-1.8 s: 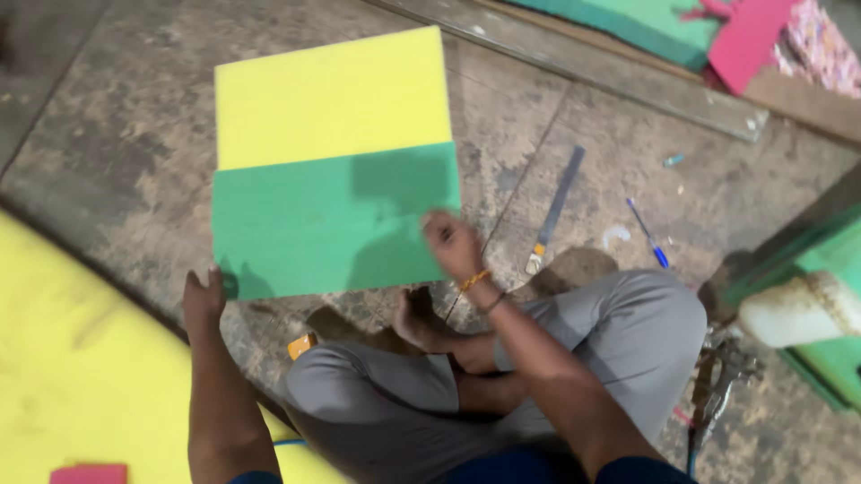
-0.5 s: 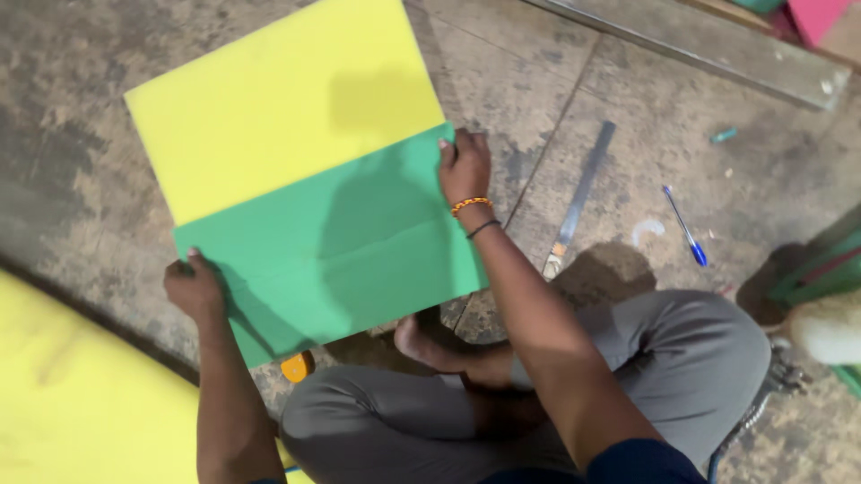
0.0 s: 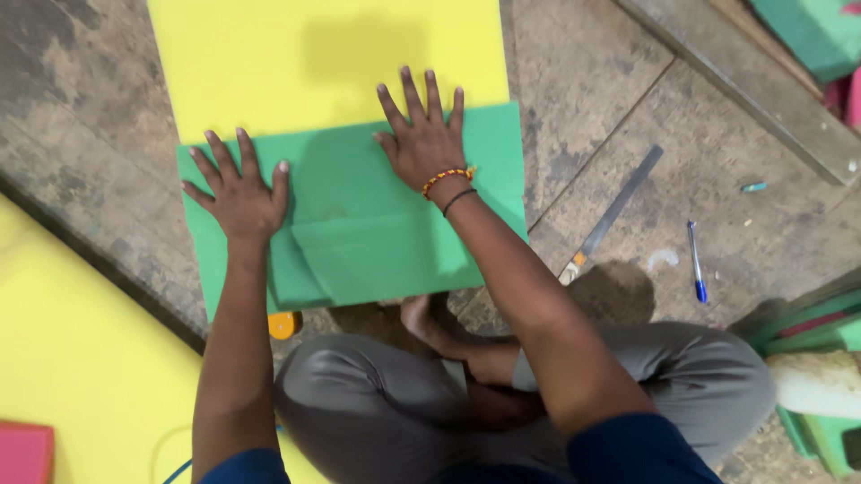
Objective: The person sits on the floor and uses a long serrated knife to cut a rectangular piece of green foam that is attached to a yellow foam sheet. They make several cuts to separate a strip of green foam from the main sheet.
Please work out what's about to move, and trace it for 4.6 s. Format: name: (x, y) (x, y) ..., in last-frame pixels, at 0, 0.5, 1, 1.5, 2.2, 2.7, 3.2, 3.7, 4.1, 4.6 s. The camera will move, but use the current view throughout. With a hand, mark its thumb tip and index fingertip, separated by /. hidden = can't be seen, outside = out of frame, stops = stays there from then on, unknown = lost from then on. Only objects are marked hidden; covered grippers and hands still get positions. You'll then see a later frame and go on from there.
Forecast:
yellow foam block with green foam layer: (343, 128) (324, 107) (298, 127) (281, 117) (295, 132) (238, 30) (291, 27) (268, 31) (310, 139) (315, 248)
long knife with orange-and-white handle: (612, 215) (612, 215) (612, 215) (612, 215) (612, 215) (612, 215) (633, 202) (637, 214) outside (452, 183)
left hand: (278, 152)/(232, 119) (263, 147)/(218, 114) (192, 181)/(131, 163) (176, 182)/(118, 166) (187, 265)/(164, 283) (199, 130)/(103, 79) (270, 174)/(251, 171) (216, 152)/(246, 142) (231, 219)/(264, 185) (216, 379)/(249, 328)
right hand: (369, 126)/(372, 69) (447, 86)/(468, 42) (286, 170)/(274, 120) (205, 207)/(174, 167) (457, 202)/(483, 176) (423, 235)/(438, 206) (572, 245)/(613, 260) (602, 234)/(604, 246) (724, 319)/(776, 284) (431, 250)/(436, 202)

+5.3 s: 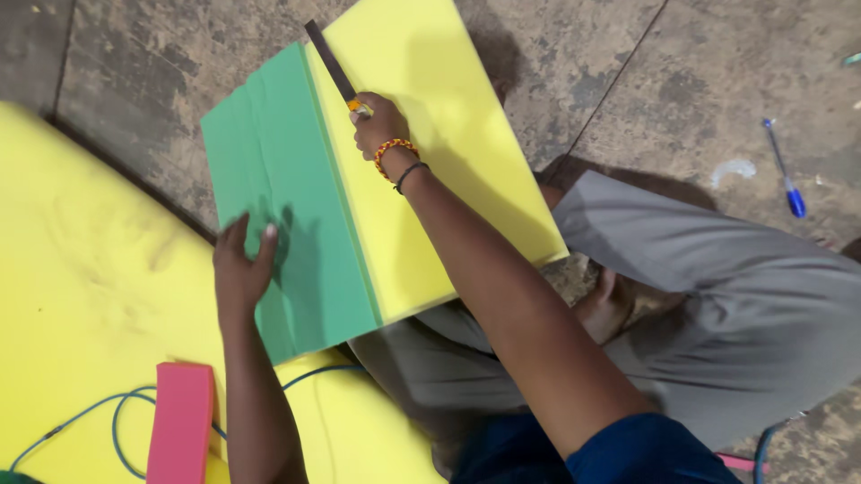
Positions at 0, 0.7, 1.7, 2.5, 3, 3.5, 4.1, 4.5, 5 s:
yellow foam block with green foam layer: (370, 181) (380, 186) (383, 194) (377, 194) (376, 187) stops
long knife with orange-and-white handle: (336, 74) (333, 68) (337, 74) (341, 97) (337, 96) (333, 103) (341, 120) (342, 131) (351, 132)
left hand: (273, 236)/(244, 220) (286, 208)/(251, 193) (289, 211)/(253, 195) (284, 208)/(248, 194) (283, 205)/(247, 192) (280, 205)/(244, 192) (279, 201)/(244, 190) (279, 201)/(245, 190) (369, 312)/(328, 254)
right hand: (354, 117)/(356, 97) (350, 105)/(351, 87) (349, 109)/(349, 97) (359, 131)/(355, 115) (356, 134)/(355, 119) (355, 144)/(351, 128) (363, 161)/(356, 145) (365, 181)/(361, 166) (372, 171)/(368, 153)

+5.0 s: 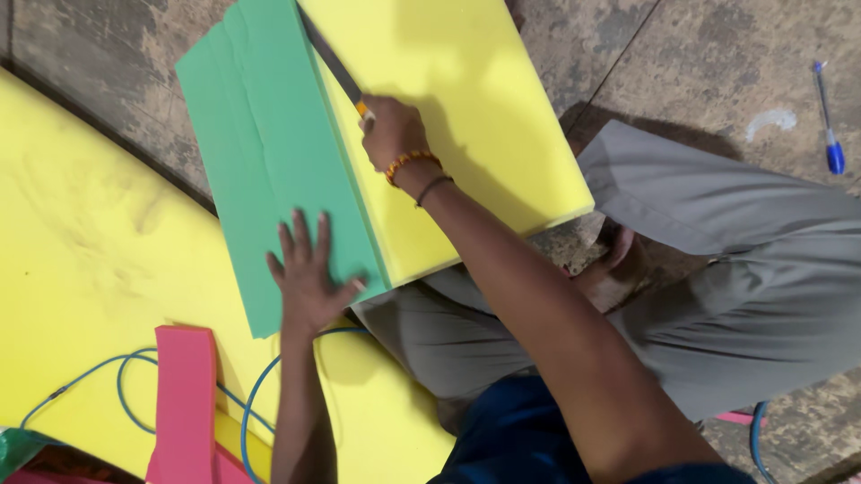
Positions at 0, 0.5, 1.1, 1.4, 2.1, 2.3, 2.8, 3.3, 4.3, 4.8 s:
yellow foam block with green foam layer: (370, 134) (370, 134) (373, 133) (375, 132) (374, 132) (370, 125) (372, 122) (366, 125) (349, 129) (346, 140)
long knife with orange-and-white handle: (339, 73) (337, 75) (354, 102) (359, 116) (368, 135) (361, 119) (375, 156) (367, 153) (363, 190) (360, 196)
left hand: (371, 277)/(323, 215) (391, 289)/(334, 227) (390, 280)/(334, 218) (388, 281)/(331, 218) (386, 273)/(328, 210) (386, 264)/(325, 203) (384, 262)/(323, 198) (381, 254)/(318, 194) (371, 246)/(301, 187) (368, 242)/(296, 187)
right hand: (367, 119)/(360, 97) (370, 131)/(365, 118) (381, 151)/(372, 138) (376, 154)/(372, 134) (384, 172)/(381, 151) (391, 179)/(383, 166) (388, 189)/(385, 166) (393, 204)/(388, 182) (388, 241)/(384, 210) (390, 253)/(388, 223)

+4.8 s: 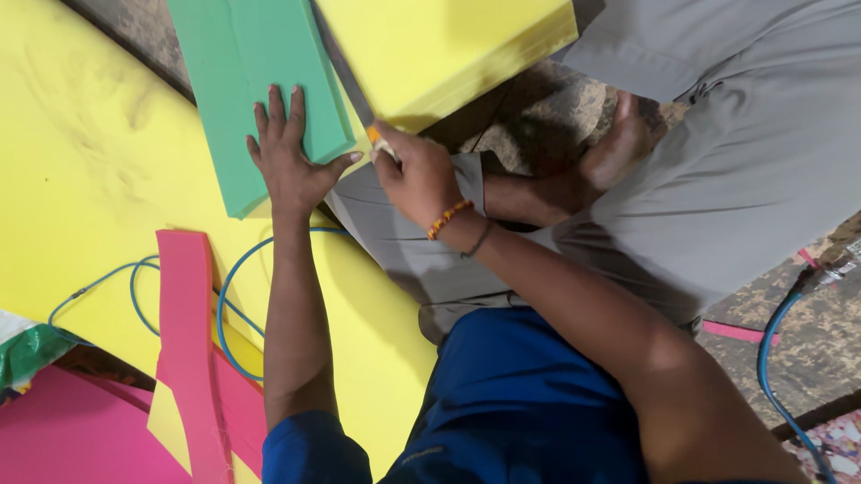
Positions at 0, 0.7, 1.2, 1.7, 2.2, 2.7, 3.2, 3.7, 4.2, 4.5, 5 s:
yellow foam block with green foam layer: (350, 43) (347, 57) (344, 60) (342, 61) (340, 57) (338, 59) (341, 61) (351, 23) outside outside outside
long knife with orange-and-white handle: (350, 87) (350, 106) (346, 111) (348, 127) (351, 139) (355, 163) (369, 213) outside outside outside outside
left hand: (365, 159)/(296, 87) (364, 160)/(289, 86) (359, 163)/(286, 84) (358, 163)/(287, 84) (356, 162)/(286, 84) (354, 160)/(284, 84) (354, 165)/(289, 87) (216, 150)/(224, 163) (376, 169)/(334, 152) (433, 119)/(377, 62) (465, 106)/(461, 14)
right hand: (376, 156)/(378, 125) (374, 172)/(374, 138) (374, 187)/(371, 154) (371, 201)/(373, 164) (372, 213)/(373, 177) (378, 249)/(381, 211) (392, 308)/(392, 260) (525, 133)/(526, 131) outside outside/(614, 10) (582, 60)/outside

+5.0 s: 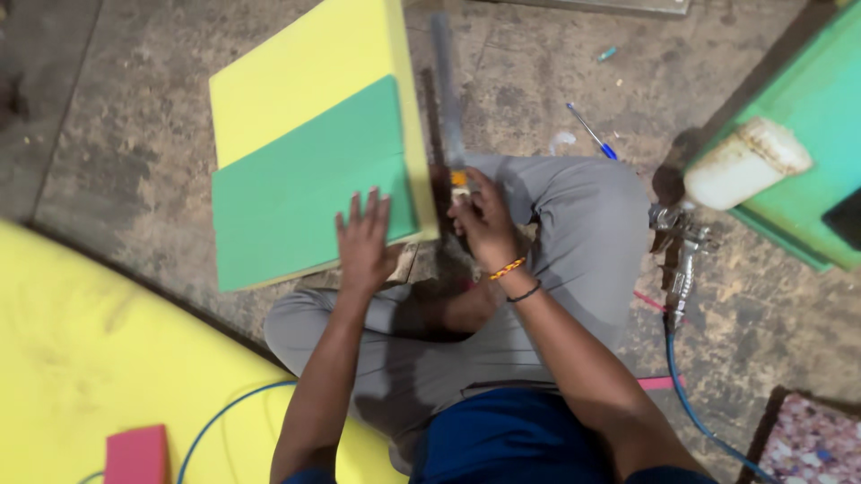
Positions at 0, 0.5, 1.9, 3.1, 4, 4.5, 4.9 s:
yellow foam block with green foam layer: (323, 141) (310, 101) (228, 142) (259, 92) (236, 96) stops
long knife with orange-and-white handle: (451, 118) (409, 52) outside (102, 106) (94, 96) (87, 110) (107, 116)
left hand: (399, 246)/(385, 195) (357, 226)/(321, 186) (373, 203)/(286, 201) (160, 54)/(167, 43) (156, 56)/(159, 44) (152, 52)/(157, 42) (151, 50)/(158, 45)
right hand: (458, 204)/(466, 175) (404, 137)/(419, 103) (284, 67)/(262, 26) (219, 179)/(180, 139) (186, 144)/(159, 110) (186, 166)/(160, 130) (206, 170)/(178, 135)

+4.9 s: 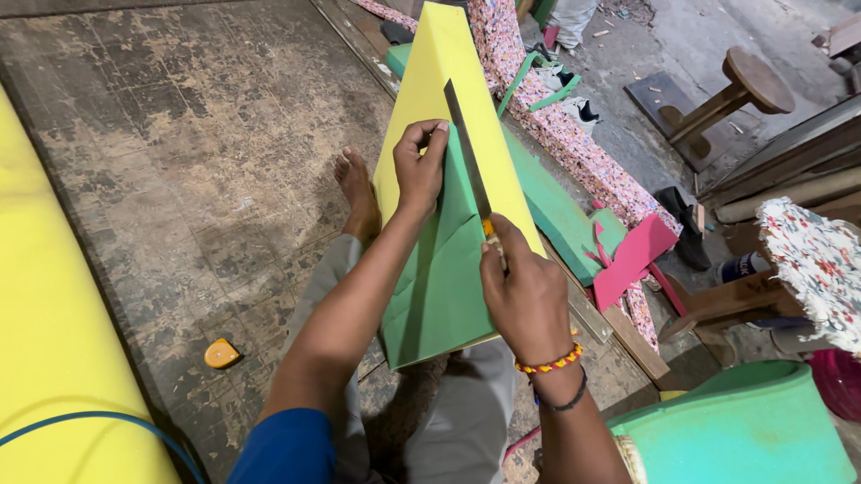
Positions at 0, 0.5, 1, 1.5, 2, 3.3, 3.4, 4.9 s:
yellow foam block with green foam layer: (448, 186) (457, 189) (455, 188) (452, 188) (462, 191) (465, 198) (465, 198) (446, 200)
long knife with orange-and-white handle: (472, 172) (480, 197) (476, 193) (473, 190) (484, 232) (481, 239) (480, 265) (456, 271)
left hand: (443, 128)/(444, 127) (444, 126)/(446, 126) (443, 127)/(446, 126) (443, 127)/(445, 128) (462, 133)/(446, 134) (442, 133)/(437, 152) (441, 132)/(436, 153) (402, 132)/(408, 141)
right hand: (490, 250)/(497, 220) (495, 283)/(503, 248) (492, 278)/(500, 246) (486, 279)/(495, 249) (492, 317)/(502, 288) (484, 320)/(492, 282) (481, 347)/(491, 310) (458, 354)/(464, 322)

